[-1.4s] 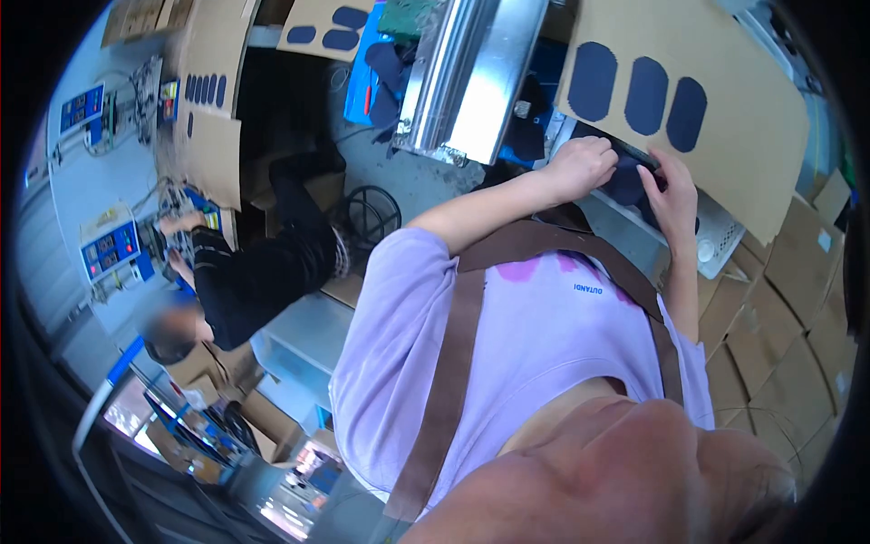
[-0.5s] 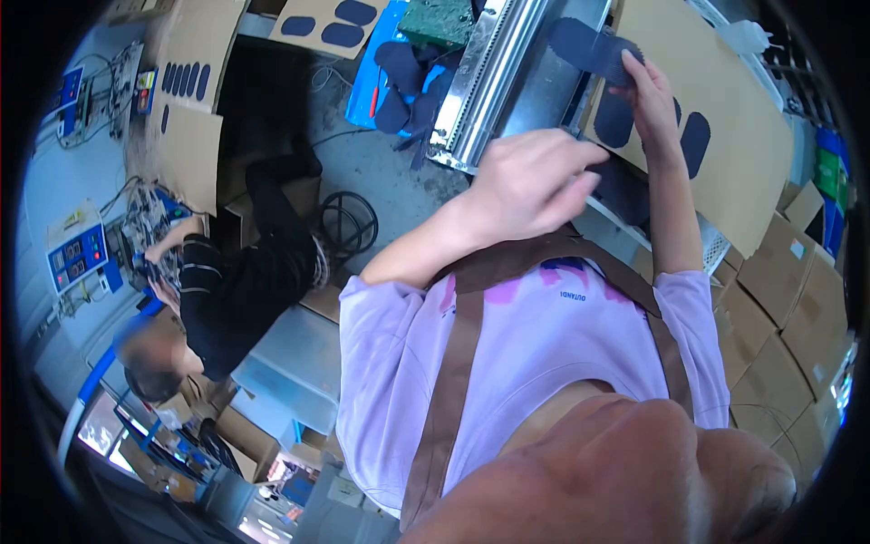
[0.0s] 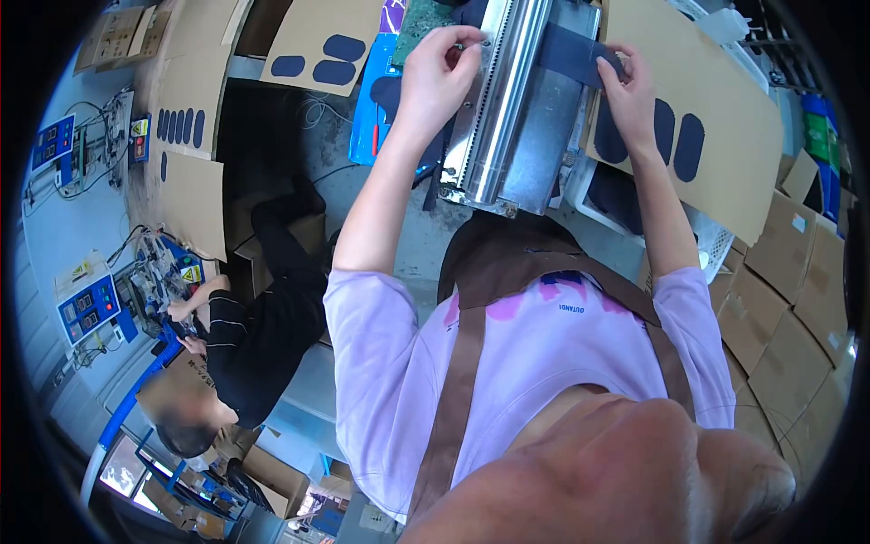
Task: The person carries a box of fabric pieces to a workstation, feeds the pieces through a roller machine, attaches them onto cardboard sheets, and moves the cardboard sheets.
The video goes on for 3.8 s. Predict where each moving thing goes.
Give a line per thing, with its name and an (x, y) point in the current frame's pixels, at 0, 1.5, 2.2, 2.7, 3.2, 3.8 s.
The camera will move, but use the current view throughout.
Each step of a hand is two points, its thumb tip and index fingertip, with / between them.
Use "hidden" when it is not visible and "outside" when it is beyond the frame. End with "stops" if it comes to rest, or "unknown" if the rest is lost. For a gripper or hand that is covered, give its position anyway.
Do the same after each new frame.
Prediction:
dark oval fabric piece: (578, 57) hidden (698, 153) (716, 169) stops
dark oval fabric piece: hidden hidden hidden (644, 210) (655, 203) (626, 61)
left hand: (476, 46)/(479, 35) (471, 1)/(460, 9) (671, 226)/(687, 223) (626, 213)/(633, 203) (647, 203)/(650, 199) (617, 199)/(630, 191)
right hand: (602, 62)/(601, 52) (615, 101)/(607, 84) (738, 171)/(715, 139) (735, 173)/(729, 161) (674, 204)/(675, 183) (659, 68)/(642, 57)

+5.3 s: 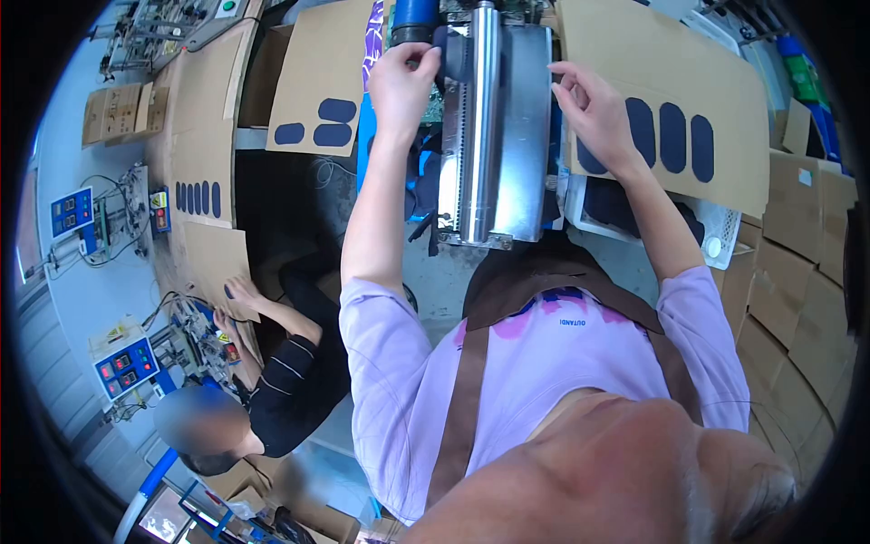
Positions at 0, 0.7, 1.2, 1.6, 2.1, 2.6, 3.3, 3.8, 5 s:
dark oval fabric piece: (453, 54) (654, 139) (715, 155) (728, 159) stops
dark oval fabric piece: hidden hidden (634, 213) (634, 213) (626, 141) (547, 70) (530, 72) (472, 58) (730, 156)
left hand: (435, 52)/(428, 52) (674, 189)/(695, 180) (637, 222)/(642, 203) (636, 210)/(636, 205) (626, 193)/(634, 179) (518, 177)/(522, 164) (458, 66)/(455, 65) (454, 63)/(447, 63) (652, 222)/(662, 210)
right hand: (560, 90)/(556, 72) (704, 137)/(673, 122) (739, 161)/(732, 149) (744, 165)/(751, 155) (660, 127)/(659, 135) (578, 65)/(579, 73) (525, 65)/(542, 61) (523, 66)/(521, 50) (766, 161)/(755, 145)

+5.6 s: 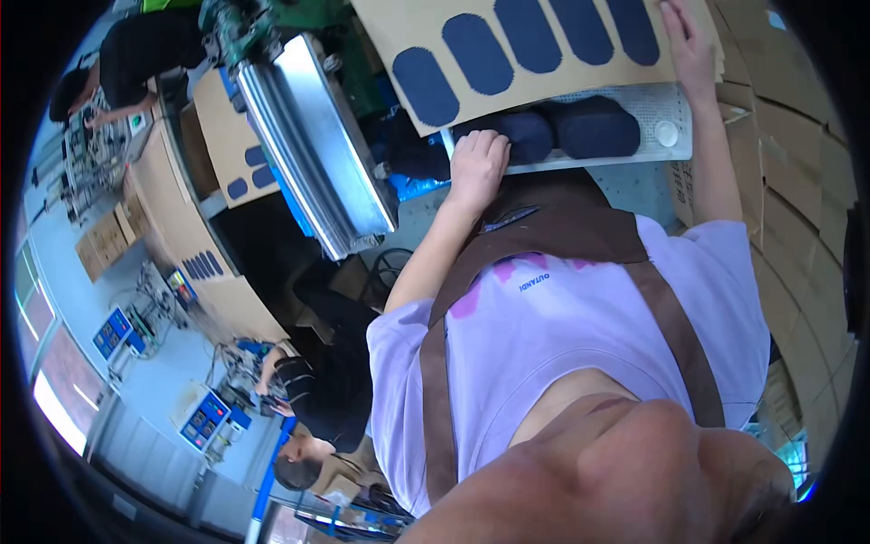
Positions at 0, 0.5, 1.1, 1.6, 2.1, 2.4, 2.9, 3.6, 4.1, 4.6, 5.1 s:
dark oval fabric piece: (521, 137) (469, 86) (337, 63) (316, 79) (310, 79) (258, 113) (297, 96) outside outside stops
dark oval fabric piece: hidden hidden hidden hidden hidden hidden hidden (454, 163) (457, 156) (408, 192) (306, 217)
left hand: (508, 149)/(505, 142) (441, 153)/(433, 142) (298, 225)/(290, 235) (257, 135)/(258, 127) (259, 120)/(263, 116) (241, 126)/(243, 126) (296, 134)/(282, 129) (383, 181)/(373, 163) (401, 194)/(390, 179) (445, 177)/(447, 181) (350, 161)/(366, 139)
right hand: (663, 9)/outside (442, 88)/(445, 88) (329, 62)/(341, 64) (301, 87)/(312, 72) (288, 98)/(281, 88) (293, 101)/(279, 93) (307, 63)/(280, 101) outside (507, 153)/(503, 146) (483, 155)/(470, 150) (405, 132)/(398, 126)

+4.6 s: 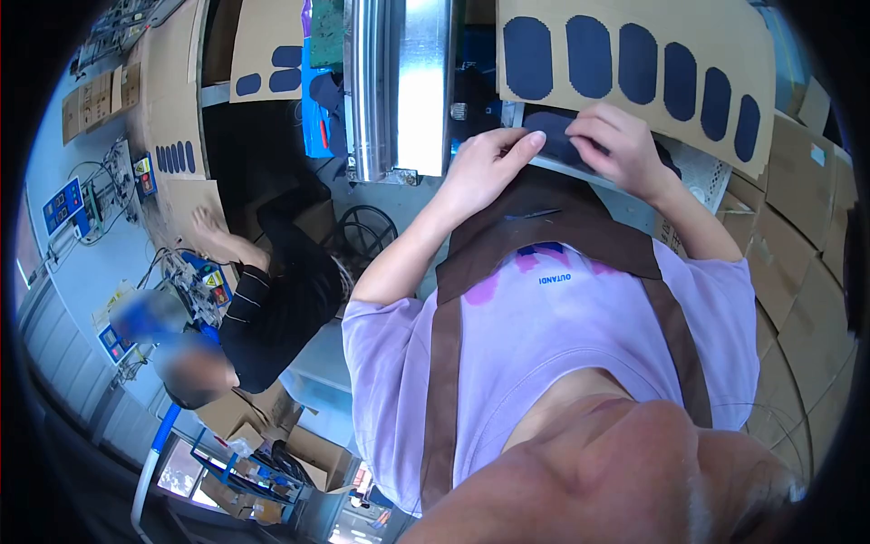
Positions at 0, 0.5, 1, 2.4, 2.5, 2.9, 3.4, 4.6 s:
dark oval fabric piece: (557, 135) (487, 89) (415, 5) (326, 9) (322, 8) (511, 15) outside outside
dark oval fabric piece: hidden hidden hidden hidden hidden hidden (591, 143) outside
left hand: (535, 144)/(525, 149) (476, 77)/(495, 67) (319, 32)/(323, 18) (319, 11)/(315, 13) (314, 13)/(310, 16) (514, 66)/(526, 44) (579, 149)/(579, 132) (519, 129)/(495, 81)
right hand: (580, 142)/(576, 132) (527, 83)/(514, 75) outside (442, 8)/outside (444, 24)/(429, 12) outside outside outside

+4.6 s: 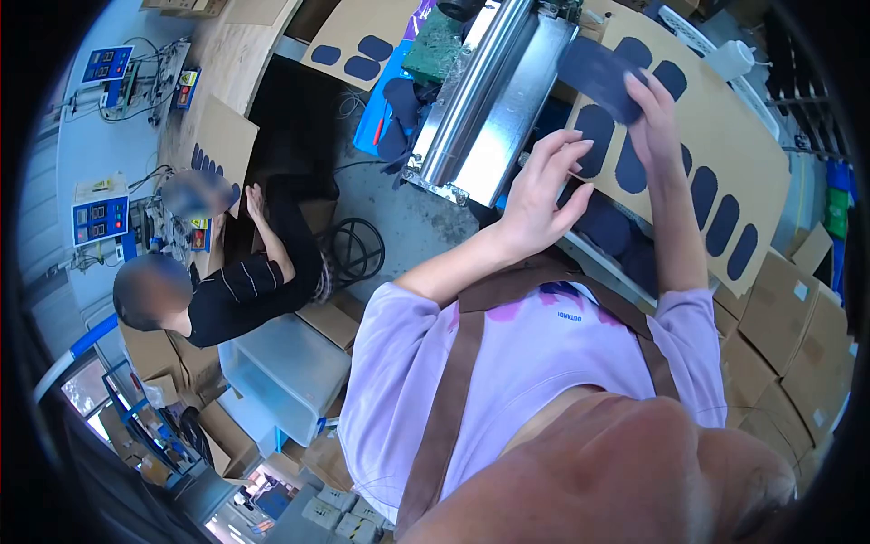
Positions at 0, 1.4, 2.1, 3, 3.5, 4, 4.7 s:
dark oval fabric piece: (601, 78) (541, 45) (530, 39) (699, 114) stops
dark oval fabric piece: hidden hidden hidden (613, 229) (632, 190) (571, 59) (547, 49)
left hand: (584, 188)/(588, 144) (484, 31)/(482, 33) (534, 60)/(532, 51) (598, 229)/(603, 218) (610, 188)/(611, 178) (554, 170)/(557, 134) (463, 43)/(462, 33)
right hand: (628, 76)/(613, 71) (529, 43)/(545, 27) (590, 75)/(551, 64) (727, 109)/(730, 101) (636, 190)/(632, 189) (592, 51)/(580, 50) (541, 43)/(566, 43)

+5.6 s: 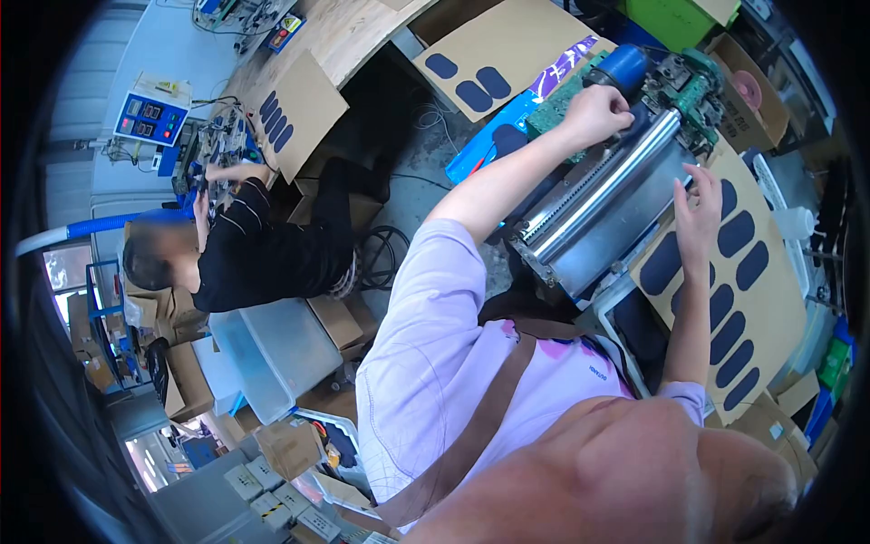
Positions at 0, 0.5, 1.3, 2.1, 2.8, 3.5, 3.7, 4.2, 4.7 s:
dark oval fabric piece: (635, 120) (697, 207) (761, 297) stops
dark oval fabric piece: hidden hidden (667, 349) (662, 341) (685, 192) (667, 171) (664, 168) (629, 122) (708, 198)
left hand: (630, 119)/(620, 113) (694, 218)/(705, 216) (648, 341)/(658, 336) (650, 331)/(656, 326) (643, 292)/(663, 271) (628, 132)/(628, 126) (634, 133)/(629, 128) (629, 124)/(623, 116) (687, 202)/(696, 200)
right hand: (681, 183)/(688, 168) (725, 234)/(699, 206) (781, 302)/(777, 288) (698, 329)/(702, 313) (705, 193)/(698, 200) (674, 172)/(687, 180) (668, 164)/(679, 168) (684, 185)/(691, 171) (720, 227)/(695, 202)

